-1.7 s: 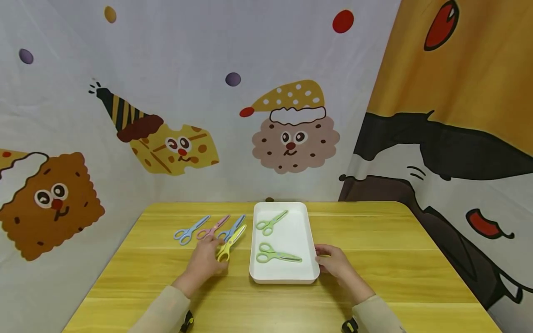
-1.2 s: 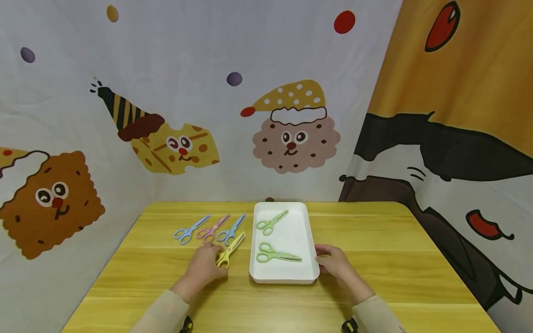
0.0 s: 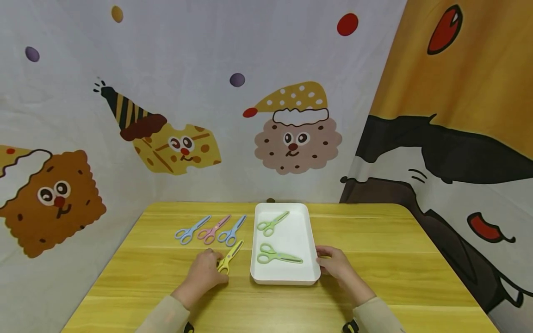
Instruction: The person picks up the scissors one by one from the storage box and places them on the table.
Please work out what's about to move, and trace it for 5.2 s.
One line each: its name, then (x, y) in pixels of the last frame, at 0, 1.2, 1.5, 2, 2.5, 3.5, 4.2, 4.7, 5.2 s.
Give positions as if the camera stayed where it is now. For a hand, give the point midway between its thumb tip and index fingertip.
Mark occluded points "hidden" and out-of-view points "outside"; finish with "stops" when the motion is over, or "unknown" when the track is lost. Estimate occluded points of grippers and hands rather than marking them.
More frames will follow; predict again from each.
left hand: (225, 272) (224, 277) (224, 274) (237, 244) (259, 242) (279, 255) (278, 259) stops

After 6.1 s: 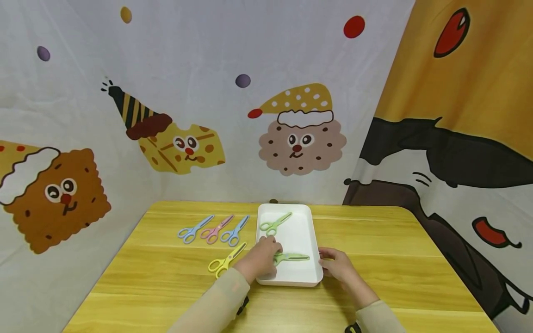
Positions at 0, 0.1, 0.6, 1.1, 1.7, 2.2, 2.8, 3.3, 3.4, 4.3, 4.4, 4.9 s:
green scissors: (284, 256) (284, 256) (285, 253) (285, 251) (281, 244) (278, 237) (272, 231) (264, 229) (261, 229) (243, 231) (240, 231) (232, 232)
left hand: (278, 262) (278, 262) (280, 261) (282, 259) (279, 253) (277, 246) (271, 240) (262, 239) (260, 238) (242, 238) (240, 238) (231, 241)

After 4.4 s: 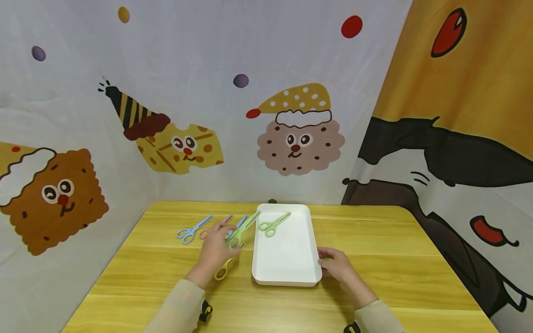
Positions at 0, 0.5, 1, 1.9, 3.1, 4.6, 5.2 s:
green scissors: (239, 231) (232, 232) (221, 237) (208, 245) (200, 258) stops
left hand: (239, 238) (229, 241) (220, 245) (205, 253) (193, 269) (193, 272) (195, 264)

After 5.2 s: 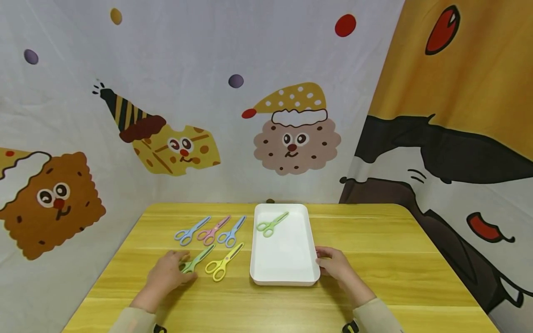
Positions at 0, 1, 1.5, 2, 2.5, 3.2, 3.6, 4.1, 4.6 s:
left hand: (193, 266) (218, 238) (240, 231) (257, 226) (272, 222) (281, 227) (280, 230) (280, 236) (278, 240)

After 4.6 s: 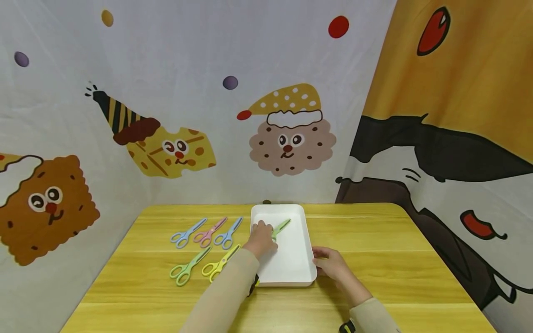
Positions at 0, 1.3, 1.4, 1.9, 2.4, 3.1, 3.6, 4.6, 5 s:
green scissors: (277, 230) (277, 222) (275, 221) (268, 222) (258, 221) (238, 222) (219, 223) (198, 228) (190, 232)
left hand: (275, 240) (274, 233) (274, 232) (269, 230) (259, 229) (240, 230) (222, 232) (200, 236) (190, 240)

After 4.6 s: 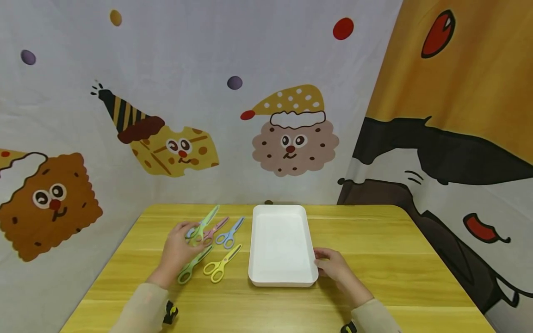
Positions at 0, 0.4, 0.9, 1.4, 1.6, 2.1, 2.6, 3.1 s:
green scissors: (202, 227) (193, 230) (187, 235) (175, 243) (172, 247) (168, 255) (168, 259) (169, 260)
left hand: (202, 236) (192, 239) (185, 244) (172, 252) (168, 257) (163, 265) (163, 269) (163, 271)

